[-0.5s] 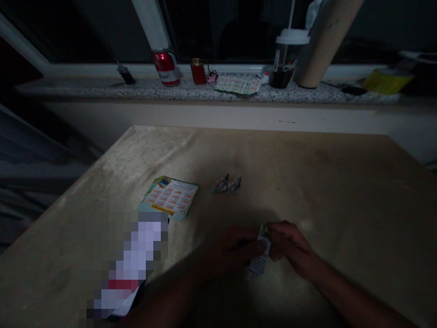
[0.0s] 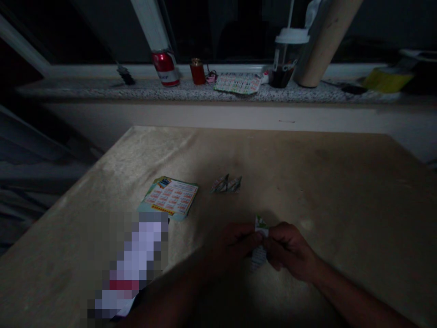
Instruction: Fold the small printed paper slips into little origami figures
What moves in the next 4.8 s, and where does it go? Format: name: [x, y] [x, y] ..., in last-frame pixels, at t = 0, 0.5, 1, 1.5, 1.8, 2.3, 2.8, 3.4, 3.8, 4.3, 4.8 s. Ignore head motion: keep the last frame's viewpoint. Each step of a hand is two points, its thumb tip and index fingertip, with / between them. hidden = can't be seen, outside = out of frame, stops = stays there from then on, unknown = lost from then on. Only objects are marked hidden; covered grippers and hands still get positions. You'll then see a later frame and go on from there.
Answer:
green-tipped folded paper slip: [260, 241] [256, 233] [258, 230] [255, 228] [253, 226] [253, 225] [250, 221] [258, 232] [255, 230] [246, 219] [238, 180]
left hand: [264, 237]/[263, 252] [260, 228]/[254, 244] [266, 234]/[260, 240] [262, 230]/[254, 238] [261, 228]/[252, 237] [256, 227]/[256, 230] [257, 223]/[254, 228] [258, 238]/[259, 247] [251, 227]/[251, 240] [242, 217]/[240, 229] [231, 182]/[228, 181]
right hand: [262, 241]/[271, 264] [258, 244]/[271, 265] [263, 240]/[265, 262] [258, 242]/[265, 260] [256, 246]/[268, 265] [261, 245]/[263, 264] [257, 235]/[264, 243] [262, 237]/[265, 250] [253, 226]/[259, 248] [249, 220]/[251, 236] [233, 189]/[236, 189]

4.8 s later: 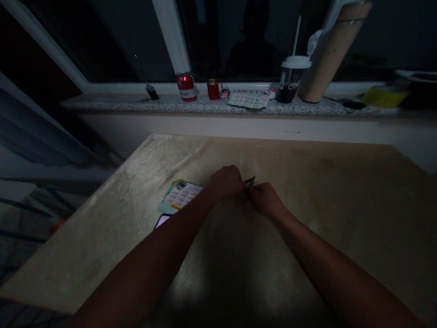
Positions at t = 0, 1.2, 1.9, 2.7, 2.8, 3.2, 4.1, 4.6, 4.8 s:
printed calendar paper slip: [181, 196] [181, 196] [197, 203] [202, 202] [202, 202] [221, 199] [277, 225] [274, 230] [271, 230]
left hand: [241, 186]/[238, 186] [242, 180]/[241, 182] [199, 187]/[202, 189] [197, 189]/[201, 192] [199, 189]/[203, 192] [216, 185]/[213, 198] [256, 234]/[259, 229] [261, 240]/[265, 233] [257, 237]/[266, 232]

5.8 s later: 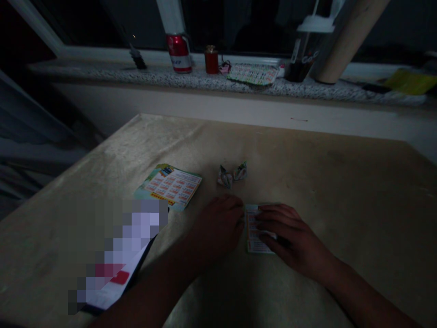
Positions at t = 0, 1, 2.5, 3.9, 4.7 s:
left hand: [243, 220]/[246, 219] [242, 219]/[246, 217] [243, 228]/[247, 225] [245, 226]/[246, 224] [246, 230]/[255, 223]
right hand: [262, 237]/[253, 225] [261, 237]/[252, 226] [270, 230]/[263, 231] [267, 208]/[258, 176] [274, 230]/[265, 211]

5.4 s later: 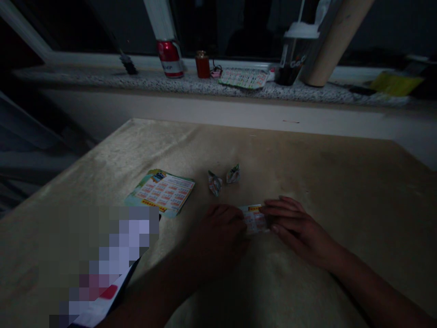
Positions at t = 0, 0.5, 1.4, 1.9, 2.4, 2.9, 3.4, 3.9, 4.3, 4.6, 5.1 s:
printed calendar paper slip: [254, 219] [253, 218] [261, 214] [263, 228] [262, 238] [262, 240] [266, 252] [265, 253] [271, 257] [274, 249] [274, 228]
left hand: [247, 245]/[248, 234] [240, 224]/[240, 224] [249, 222]/[256, 213] [262, 235]/[264, 232] [260, 233]/[262, 237] [260, 239]/[264, 238] [260, 238]/[262, 245] [257, 235]/[255, 242] [265, 246]/[259, 250] [264, 244]/[263, 249] [258, 236]/[258, 213]
right hand: [272, 230]/[261, 225] [267, 221]/[264, 226] [270, 222]/[269, 217] [272, 233]/[273, 225] [269, 237]/[271, 239] [271, 240]/[275, 246] [273, 240]/[278, 248] [272, 235]/[276, 240] [272, 233]/[274, 244] [276, 227]/[277, 237] [282, 219]/[279, 225]

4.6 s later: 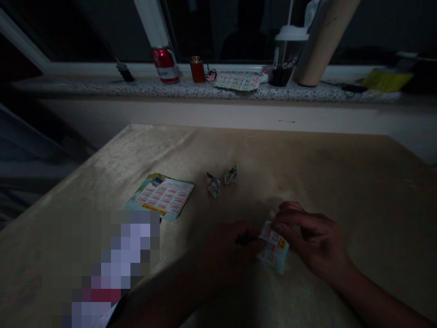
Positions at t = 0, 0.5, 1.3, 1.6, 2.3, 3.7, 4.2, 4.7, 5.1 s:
printed calendar paper slip: [272, 247] [273, 227] [267, 229] [258, 238] [265, 228] [263, 223] stops
left hand: [263, 243]/[263, 248] [257, 235]/[257, 213] [267, 247]/[262, 218] [244, 223]/[248, 217] [258, 249]/[263, 247] [255, 229]/[249, 231] [255, 229]/[248, 232] [258, 232]/[259, 228] [266, 237]/[257, 222]
right hand: [274, 226]/[275, 236] [279, 217]/[277, 224] [285, 220]/[273, 213] [272, 227]/[270, 230] [272, 220]/[272, 210] [270, 234]/[266, 230] [273, 235]/[259, 226] [273, 236]/[255, 227] [275, 233]/[254, 229]

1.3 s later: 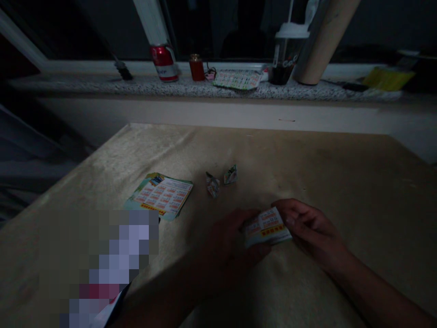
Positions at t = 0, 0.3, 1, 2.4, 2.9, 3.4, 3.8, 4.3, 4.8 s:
printed calendar paper slip: [267, 229] [257, 238] [265, 228] [262, 223] [262, 223] [263, 221] [261, 221] [259, 226] [264, 229]
left hand: [267, 247]/[262, 218] [244, 223]/[247, 217] [257, 249]/[262, 247] [255, 228]/[249, 231] [255, 229]/[247, 231] [258, 232]/[258, 227] [266, 237]/[257, 221] [243, 235]/[251, 228] [236, 232]/[251, 229]
right hand: [285, 220]/[273, 214] [271, 227]/[269, 230] [271, 220]/[272, 210] [270, 234]/[266, 230] [273, 235]/[258, 226] [273, 236]/[255, 227] [275, 233]/[254, 229] [269, 236]/[254, 229] [287, 243]/[263, 230]

